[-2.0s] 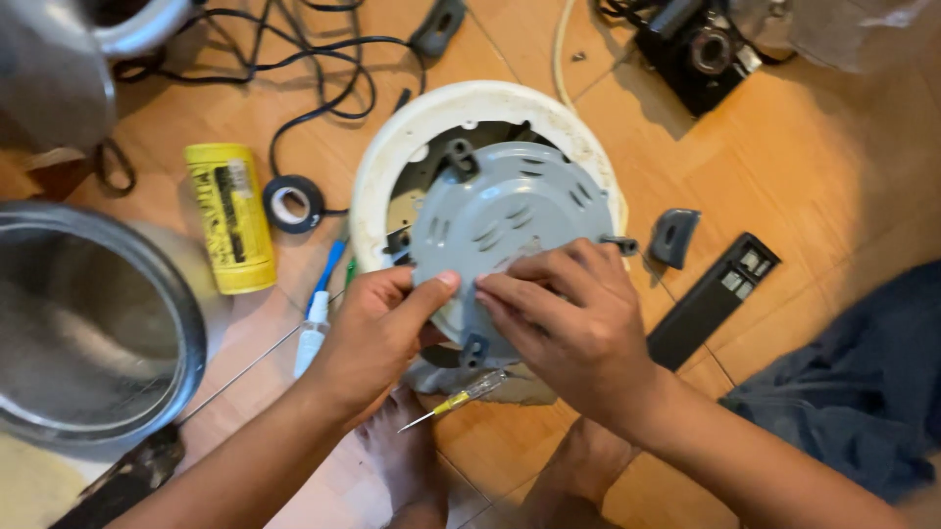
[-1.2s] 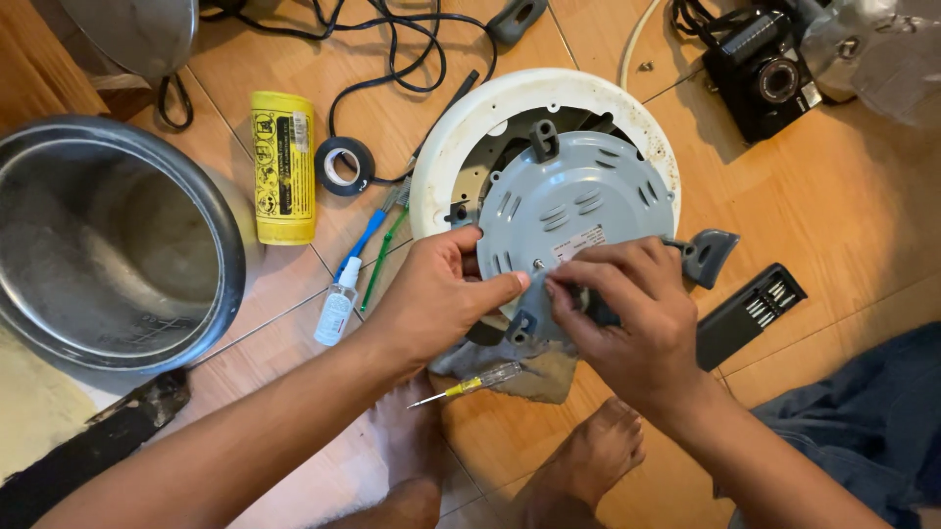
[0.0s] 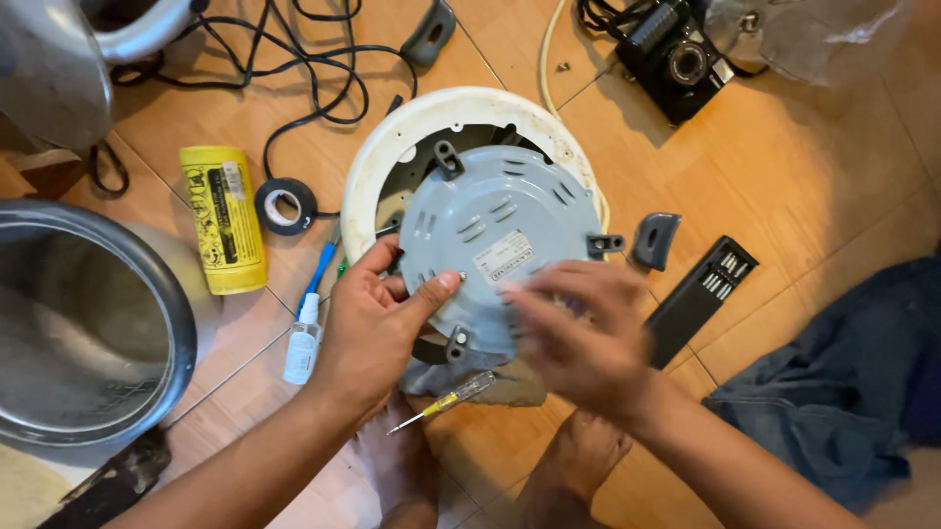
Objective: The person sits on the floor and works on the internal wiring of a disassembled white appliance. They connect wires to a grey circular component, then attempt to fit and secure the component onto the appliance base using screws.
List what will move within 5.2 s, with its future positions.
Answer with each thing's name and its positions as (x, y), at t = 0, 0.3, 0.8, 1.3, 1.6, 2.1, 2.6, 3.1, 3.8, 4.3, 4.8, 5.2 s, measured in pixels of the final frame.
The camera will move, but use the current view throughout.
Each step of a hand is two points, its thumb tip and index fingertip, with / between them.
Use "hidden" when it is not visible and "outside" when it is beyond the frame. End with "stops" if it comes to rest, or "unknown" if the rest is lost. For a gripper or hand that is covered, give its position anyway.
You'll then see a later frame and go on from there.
grey circular base plate: (500, 247) (503, 248) (503, 247) (502, 246) (497, 242) (493, 242) (496, 241) (495, 241) (493, 236) (488, 235) stops
left hand: (455, 276)/(439, 244) (460, 274)/(440, 239) (460, 272)/(442, 241) (460, 279)/(444, 249) (458, 280)/(443, 250) (450, 280)/(443, 250) (453, 283)/(443, 247) (458, 277)/(451, 241) (455, 276)/(455, 257) (456, 273)/(454, 252) (450, 279)/(446, 263) (446, 276)/(443, 265)
right hand: (520, 307)/(509, 292) (629, 247)/(631, 233) (611, 247)/(613, 238) (491, 290)/(486, 289) (472, 283)/(463, 274) (460, 286)/(456, 259) (458, 280)/(452, 272) (690, 128)/(673, 122) (627, 85)/(631, 72) (635, 84)/(637, 81) (467, 293)/(466, 286) (454, 277)/(460, 277)

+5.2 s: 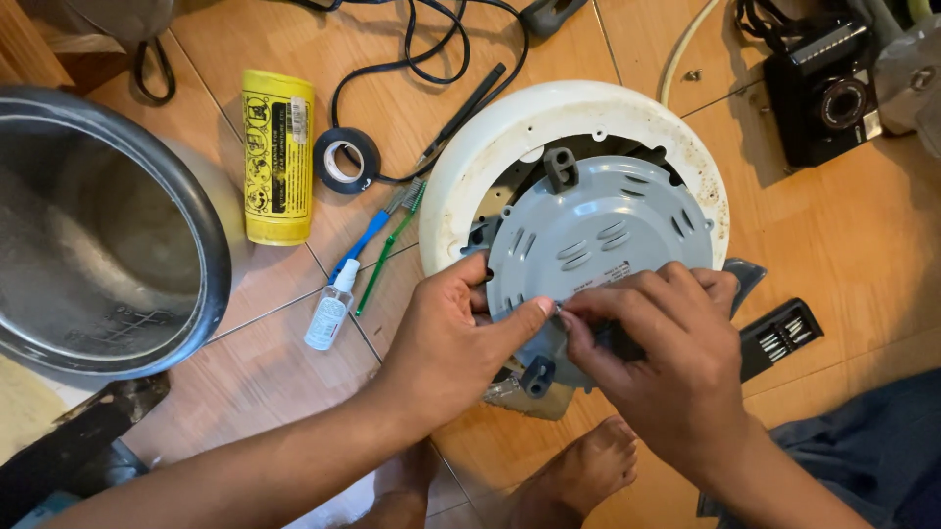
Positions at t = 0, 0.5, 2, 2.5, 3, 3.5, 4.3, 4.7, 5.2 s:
left hand: (549, 301)/(544, 285) (548, 298)/(547, 281) (550, 308)/(546, 288) (548, 306)/(546, 281) (545, 311)/(545, 290) (551, 309)/(551, 290) (558, 326)/(555, 303) (545, 320)/(540, 304) (549, 324)/(542, 309)
right hand: (563, 307)/(572, 310) (559, 313)/(563, 305) (547, 319)/(568, 303) (568, 311)/(571, 310) (565, 313)/(570, 306) (572, 320)/(571, 311) (576, 312)/(584, 321) (556, 322)/(569, 317) (559, 314)/(590, 340)

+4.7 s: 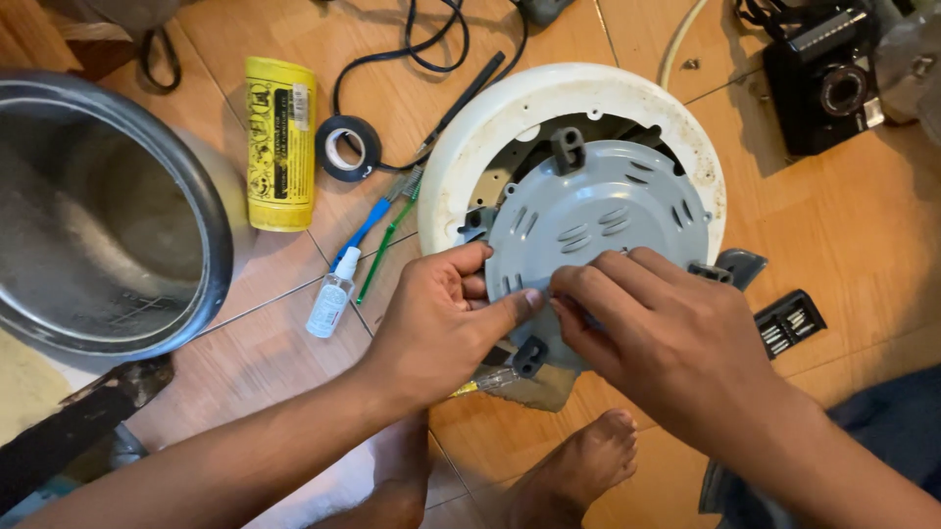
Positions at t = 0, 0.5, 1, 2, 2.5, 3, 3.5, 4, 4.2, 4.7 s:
grey circular base plate: (597, 250) (596, 251) (594, 250) (579, 268) (573, 271) (556, 228) (594, 234) (582, 237) (580, 234) (594, 250)
left hand: (543, 296)/(539, 281) (546, 299)/(540, 285) (537, 296)/(535, 286) (522, 301)/(526, 277) (514, 303)/(520, 262) (480, 264)/(476, 226) (521, 264)/(508, 193) (526, 263)/(516, 204) (516, 262)/(504, 201) (530, 269)/(521, 202)
right hand: (553, 295)/(566, 290) (557, 288)/(587, 314) (565, 294)/(562, 292) (508, 406)/(526, 325) (547, 389)/(551, 336) (648, 400)/(657, 372) (712, 351)/(722, 298) (666, 359)/(703, 295) (700, 330)/(754, 261) (710, 294)/(722, 266)

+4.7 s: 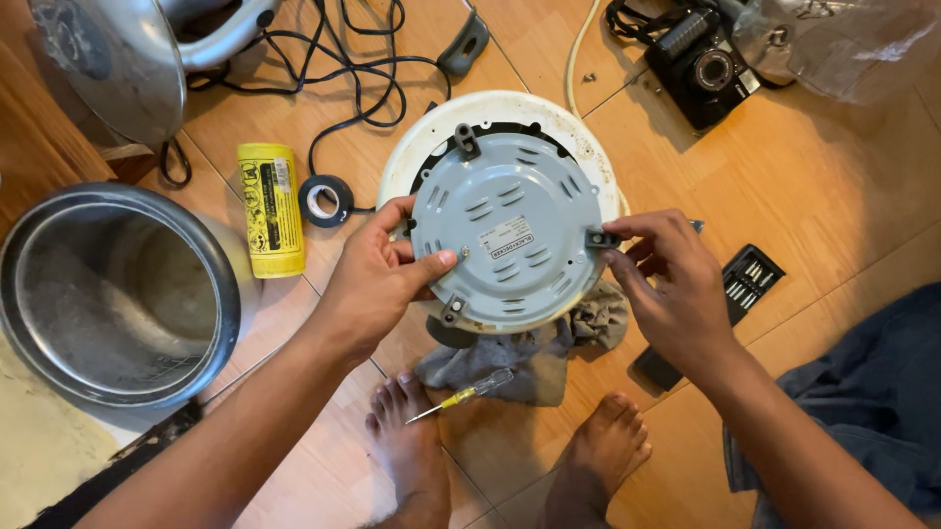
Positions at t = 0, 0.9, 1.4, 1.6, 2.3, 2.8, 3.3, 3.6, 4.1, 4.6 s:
grey circular base plate: (506, 231) (513, 236) (514, 243) (513, 240) (472, 196) (481, 198) (472, 207) (488, 239) (499, 245) (490, 246)
left hand: (456, 255)/(443, 206) (463, 264)/(446, 218) (459, 263)/(449, 223) (462, 258)/(449, 219) (406, 223)/(398, 191) (418, 223)/(409, 178) (431, 219)/(396, 143) (458, 248)/(423, 153) (462, 245)/(451, 204) (449, 243)/(453, 212)
right hand: (611, 249)/(609, 222) (618, 268)/(624, 238) (619, 269)/(628, 241) (622, 268)/(629, 236) (602, 224)/(577, 171) (596, 154)/(582, 127) (569, 213)/(568, 158) (562, 277)/(597, 219) (547, 307)/(619, 264) (533, 319)/(581, 271)

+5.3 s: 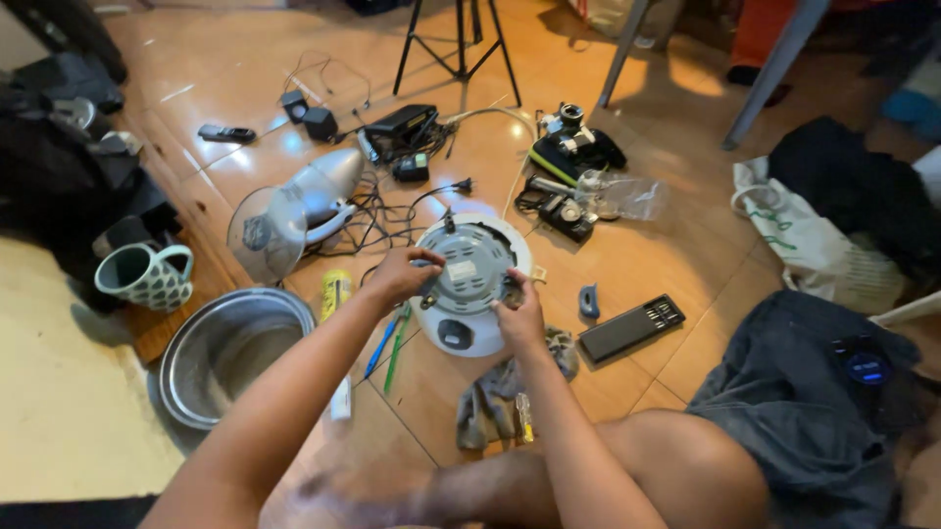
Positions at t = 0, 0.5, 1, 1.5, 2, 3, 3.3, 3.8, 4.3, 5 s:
grey circular base plate: (469, 269) (468, 266) (464, 271) (458, 273) (458, 268) (444, 272) (443, 270) (446, 283) (443, 305) (453, 306)
white rice cooker body: (472, 289) (472, 289) (472, 289) (472, 289) (472, 289) (472, 289) (472, 289) (472, 299) (466, 322) (467, 327)
left hand: (447, 274)/(449, 266) (446, 258)/(451, 252) (436, 275)/(441, 267) (432, 276)/(434, 272) (433, 272)/(436, 267) (422, 277)/(423, 271) (418, 275)/(418, 269) (421, 285)/(421, 277) (415, 305)/(418, 300) (424, 307)/(426, 303)
right hand: (492, 304)/(510, 268) (488, 305)/(506, 276) (487, 314)/(502, 282) (519, 329)/(529, 314) (512, 367)/(524, 363) (466, 334)/(476, 307) (443, 323)/(462, 298) (453, 337)/(460, 322) (460, 368)/(462, 348) (465, 393)/(465, 355)

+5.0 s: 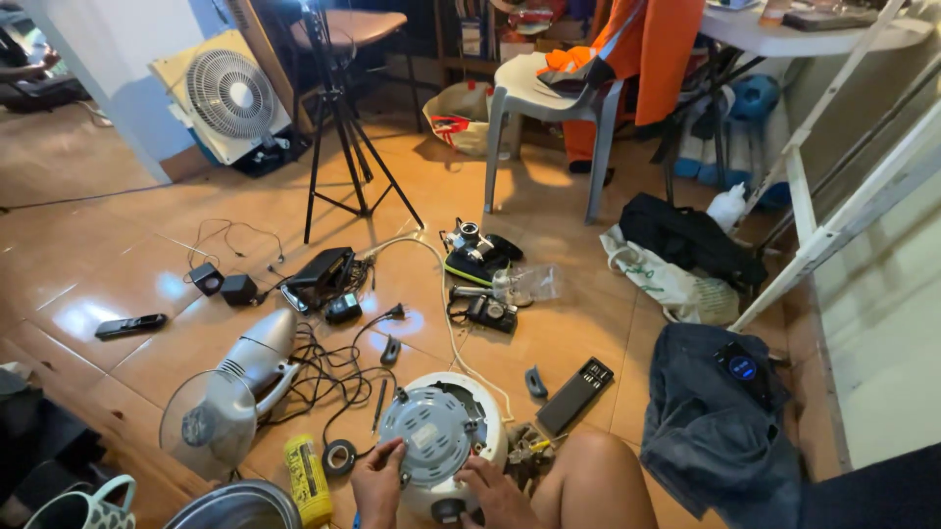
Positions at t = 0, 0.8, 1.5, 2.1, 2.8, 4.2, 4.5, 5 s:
right hand: (465, 514)/(455, 478) (418, 485)/(413, 441) (416, 485)/(414, 440) (423, 483)/(419, 440) (408, 447)/(416, 439) (417, 435)/(412, 429) (526, 373)/(527, 368) (524, 405)/(523, 400)

